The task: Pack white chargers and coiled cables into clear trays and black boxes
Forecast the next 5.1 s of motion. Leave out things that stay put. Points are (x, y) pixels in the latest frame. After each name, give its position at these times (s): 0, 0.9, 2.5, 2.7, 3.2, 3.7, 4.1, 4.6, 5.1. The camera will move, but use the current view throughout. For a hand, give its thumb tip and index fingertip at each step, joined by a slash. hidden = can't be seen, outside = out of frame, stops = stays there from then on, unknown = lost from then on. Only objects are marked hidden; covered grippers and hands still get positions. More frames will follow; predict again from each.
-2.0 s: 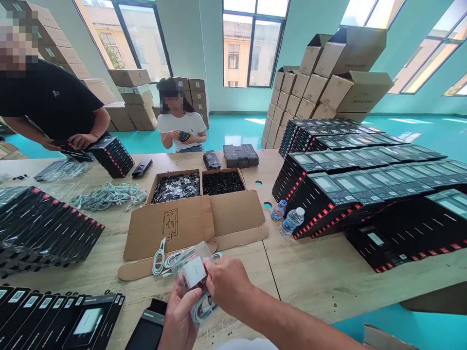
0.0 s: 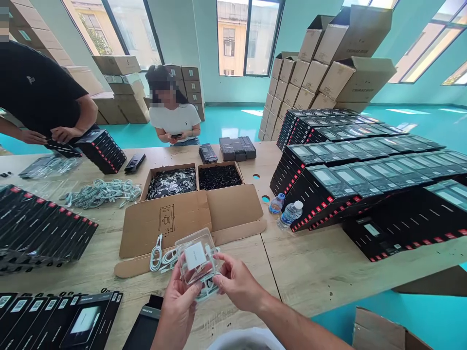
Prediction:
clear tray with white charger and cable: (198, 264) (202, 262) (201, 291) (204, 291) (213, 284) (219, 300) (218, 309) (218, 313) (212, 295)
black retail box with window: (144, 327) (155, 319) (198, 297) (200, 292) (209, 283) (216, 298) (213, 309) (214, 312) (207, 294)
left hand: (200, 277)/(186, 252) (163, 320)/(161, 284) (209, 301)/(182, 271) (198, 300)/(187, 266) (207, 273)/(198, 253) (200, 280)/(201, 281) (201, 272)/(205, 279) (203, 273)/(207, 282) (198, 297)/(191, 268)
right hand: (208, 282)/(208, 261) (218, 253)/(220, 238) (215, 281)/(198, 278) (217, 276)/(202, 280) (224, 240)/(222, 239) (226, 269)/(231, 270) (216, 269)/(218, 271) (219, 274)/(223, 276) (214, 265)/(212, 265)

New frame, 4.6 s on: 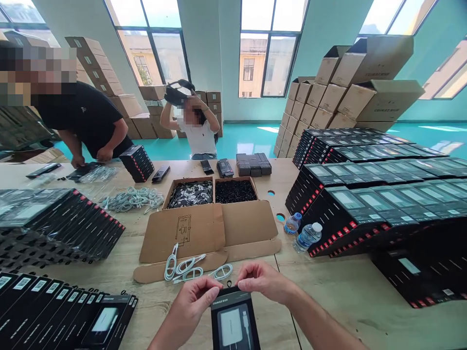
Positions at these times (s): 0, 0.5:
clear tray with white charger and cable: (235, 329) (228, 310)
black retail box with window: (235, 324) (228, 308)
left hand: (222, 284)/(224, 295) (214, 309)/(208, 278)
right hand: (238, 288)/(240, 291) (232, 278)/(229, 278)

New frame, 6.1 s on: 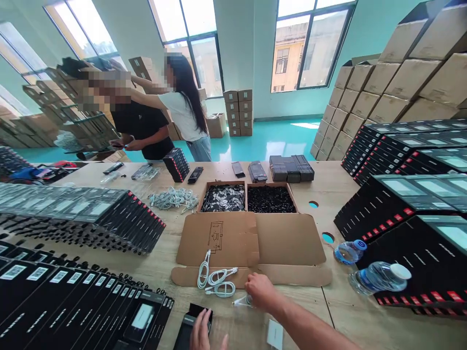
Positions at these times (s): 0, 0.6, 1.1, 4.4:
coiled white cable: (247, 300) (254, 305) (261, 324) outside
right hand: (254, 298)/(248, 296) (253, 296)/(258, 290) (272, 294)/(274, 299) (317, 320)/(314, 314)

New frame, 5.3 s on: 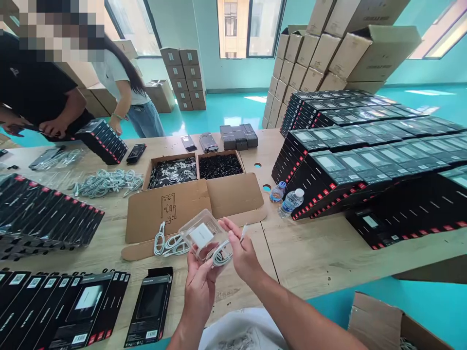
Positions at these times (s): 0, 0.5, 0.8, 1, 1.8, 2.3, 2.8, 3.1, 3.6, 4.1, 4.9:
coiled white cable: (222, 254) (208, 246) (210, 247) (214, 252) (210, 249) (204, 250) (199, 251) (200, 251) (205, 251) (203, 253) (207, 261)
clear tray with white charger: (206, 240) (193, 234) (196, 235) (199, 241) (196, 233) (188, 232) (184, 238) (184, 237) (189, 239) (191, 238) (196, 242)
left hand: (211, 255)/(203, 239) (201, 247)/(188, 231) (197, 250)/(188, 237) unknown
right hand: (229, 230)/(222, 219) (216, 241)/(208, 223) (217, 239)/(212, 229) (215, 241)/(213, 231) (213, 249)/(214, 231) (207, 248)/(206, 237) (210, 231)/(206, 233) (214, 234)/(216, 233) (216, 222)/(215, 219) (206, 226)/(209, 221) (204, 229)/(194, 234)

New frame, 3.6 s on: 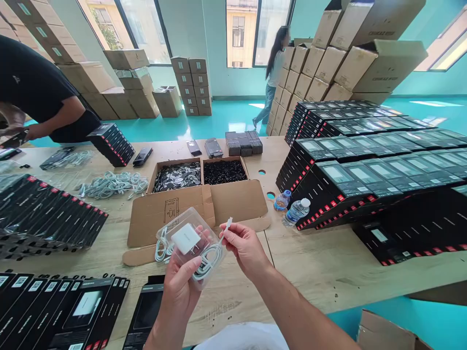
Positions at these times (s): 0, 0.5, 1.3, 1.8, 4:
coiled white cable: (209, 260) (207, 262) (211, 270) (214, 281) (228, 268)
clear tray with white charger: (193, 245) (194, 245) (199, 249) (205, 259) (219, 245)
left hand: (200, 250)/(191, 226) (202, 250)/(187, 224) (204, 257)/(194, 229) (208, 266)/(201, 238) (219, 260)/(212, 231)
right hand: (221, 230)/(220, 226) (212, 233)/(215, 228) (209, 236)/(199, 240) (218, 253)/(209, 237) (231, 263)/(221, 230)

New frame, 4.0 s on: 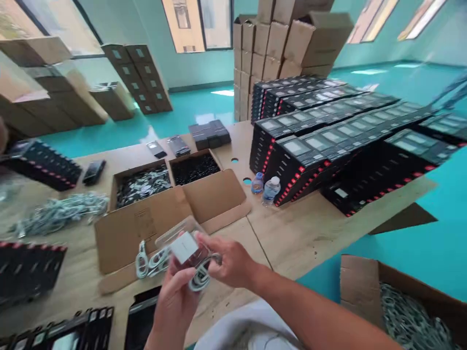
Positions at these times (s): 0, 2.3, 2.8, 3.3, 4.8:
coiled white cable: (203, 274) hidden hidden (203, 305) (155, 279)
clear tray with white charger: (189, 254) hidden (195, 259) (179, 306) (170, 257)
black retail box with window: (141, 323) (141, 323) (141, 323) (141, 323) (157, 317)

